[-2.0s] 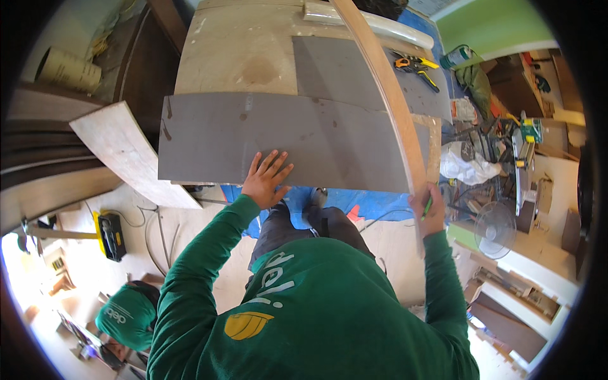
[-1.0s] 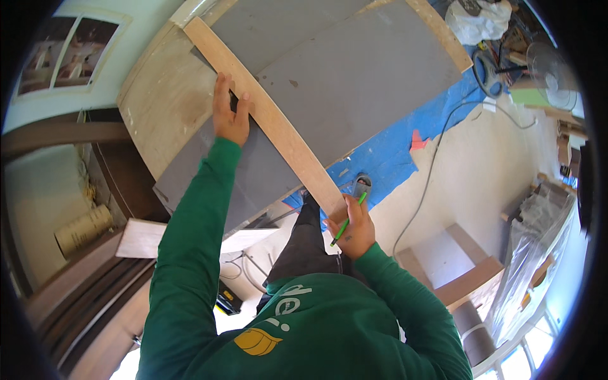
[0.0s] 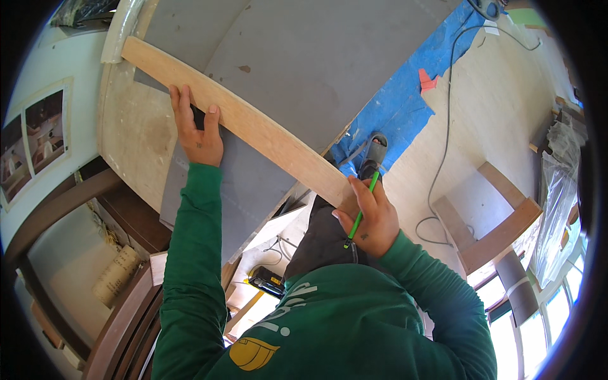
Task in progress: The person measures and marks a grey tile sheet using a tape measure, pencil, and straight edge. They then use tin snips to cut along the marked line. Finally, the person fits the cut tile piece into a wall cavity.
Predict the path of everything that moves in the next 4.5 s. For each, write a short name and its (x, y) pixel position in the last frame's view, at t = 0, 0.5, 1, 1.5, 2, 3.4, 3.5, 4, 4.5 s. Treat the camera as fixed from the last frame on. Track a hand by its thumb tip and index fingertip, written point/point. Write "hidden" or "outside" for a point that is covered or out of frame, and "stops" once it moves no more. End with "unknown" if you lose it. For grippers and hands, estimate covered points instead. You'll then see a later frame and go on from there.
wooden straight edge strip: (255, 128) (255, 128) (254, 127) (255, 126) (241, 116) (239, 114) (239, 115) (239, 115) (246, 120)

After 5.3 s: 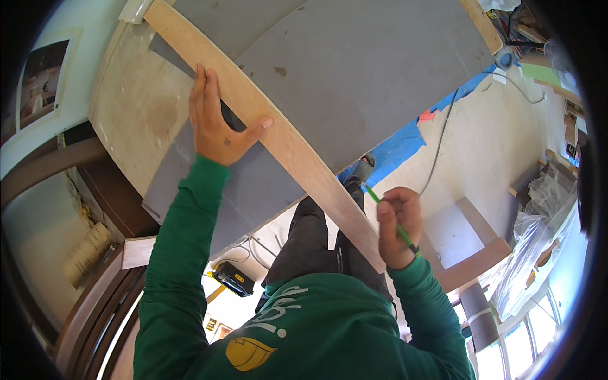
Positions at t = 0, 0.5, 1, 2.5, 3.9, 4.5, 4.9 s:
wooden straight edge strip: (280, 136) (281, 135) hidden (261, 113) (281, 133) (275, 138) (311, 110)
green pencil: (391, 220) (364, 213) (365, 209) (290, 101) (345, 164) (377, 215) (412, 234)
right hand: (384, 204)/(383, 196) (360, 215)/(359, 200) (362, 210)/(359, 197) (281, 100)/(276, 93) (339, 163)/(337, 158) (352, 233)/(368, 207) (381, 248)/(399, 225)

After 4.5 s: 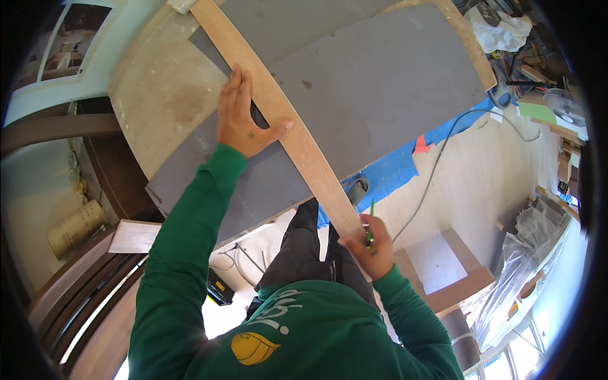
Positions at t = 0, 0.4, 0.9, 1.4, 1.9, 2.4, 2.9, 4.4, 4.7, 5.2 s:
long grey tile sheet: (323, 119) (323, 119) (323, 119) (323, 119) (323, 119) (323, 119) (286, 126) (282, 88) (238, 189) (285, 302)
wooden straight edge strip: (295, 141) (328, 122) (508, 179) (510, 87) outside outside outside stops
green pencil: (371, 225) (402, 243) (450, 291) (492, 261) (456, 27) outside (401, 78) hidden hidden hidden
left hand: (285, 123)/(247, 70) (256, 96)/(221, 70) (262, 94)/(233, 67) (310, 252)/(323, 237) (532, 314)/(555, 270) unknown
right hand: (347, 239)/(363, 217) (372, 255)/(390, 235) (430, 278)/(442, 270) (470, 253)/(486, 240) (455, 57)/(450, 30) outside (410, 123)/(391, 93) unknown

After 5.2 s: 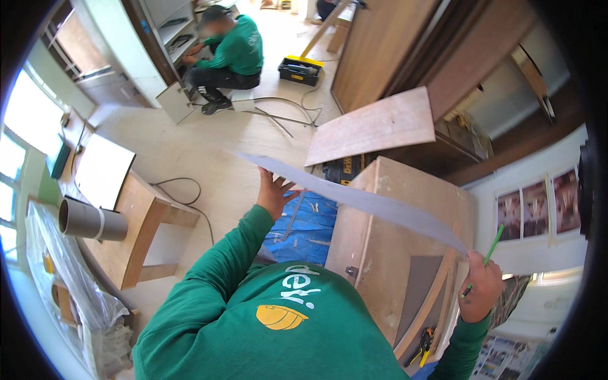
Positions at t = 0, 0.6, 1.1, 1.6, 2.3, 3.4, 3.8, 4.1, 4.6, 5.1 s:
long grey tile sheet: (361, 200) (194, 117) (170, 67) (148, 46) (142, 88) (118, 93) (143, 92) (149, 94) stops
green pencil: (485, 258) (292, 102) (249, 32) (208, 9) (191, 84) (159, 91) (181, 75) (186, 70) (184, 70) (187, 74)
left hand: (260, 165)/(279, 165) (152, 123)/(161, 118) (127, 83)/(131, 82) (108, 65)/(111, 62) (117, 94)/(121, 94) (102, 97)/(106, 97) (119, 99)/(122, 99) (128, 104)/(131, 104) stops
right hand: (470, 277)/(474, 252) (290, 116)/(278, 104) (243, 38)/(239, 35) (203, 17)/(204, 14) (185, 85)/(197, 79) (152, 94)/(157, 95) (173, 81)/(182, 78) (178, 77)/(185, 75) (177, 75)/(182, 75) (182, 78)/(183, 79)

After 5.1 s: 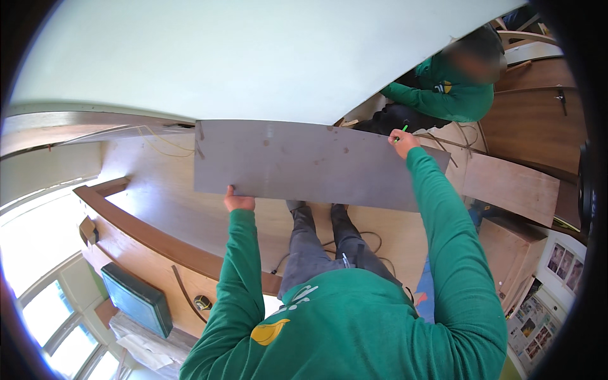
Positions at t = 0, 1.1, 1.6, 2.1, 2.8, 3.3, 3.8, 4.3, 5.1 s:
long grey tile sheet: (318, 164) (319, 165) (349, 201) (430, 255) (491, 265) (502, 282) (497, 296) (500, 284) (499, 282)
green pencil: (401, 133) (399, 134) (437, 189) (498, 293) (497, 336) (490, 346) (496, 343) hidden hidden
left hand: (229, 185)/(234, 178) (226, 185)/(234, 178) (251, 203)/(260, 199) (368, 215)/(365, 227) (510, 249)/(506, 247) (537, 268)/(531, 271) (526, 281)/(523, 282) (515, 271)/(514, 271) (486, 250)/(483, 244)
right hand: (389, 141)/(391, 140) (387, 139)/(391, 140) (424, 195)/(424, 196) (490, 290)/(490, 291) (497, 329)/(496, 331) (492, 339)/(491, 340) (497, 337)/(497, 338) (484, 321)/(480, 320) (461, 309)/(457, 306)

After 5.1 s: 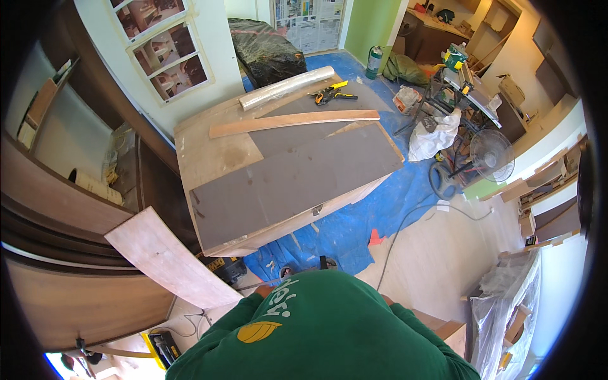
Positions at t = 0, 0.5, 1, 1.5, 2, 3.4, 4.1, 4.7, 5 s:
long grey tile sheet: (299, 182) (299, 182) (297, 186) (301, 184) (291, 162) (303, 173) (298, 189) stops
left hand: (277, 289)/(273, 290) (244, 284)/(244, 287) (304, 224)/(301, 218) (335, 202)/(335, 181) (314, 161)/(312, 154) (333, 189)/(336, 174) (345, 217)/(342, 212) (302, 267)/(297, 273) (301, 265)/(297, 269)
right hand: (370, 297)/(368, 300) (370, 295)/(370, 298) (368, 294)/(372, 291) (372, 278)/(373, 279) (384, 252)/(381, 252) (391, 235)/(391, 232) (392, 242)/(390, 240) (396, 238)/(392, 240) (397, 233)/(393, 234)

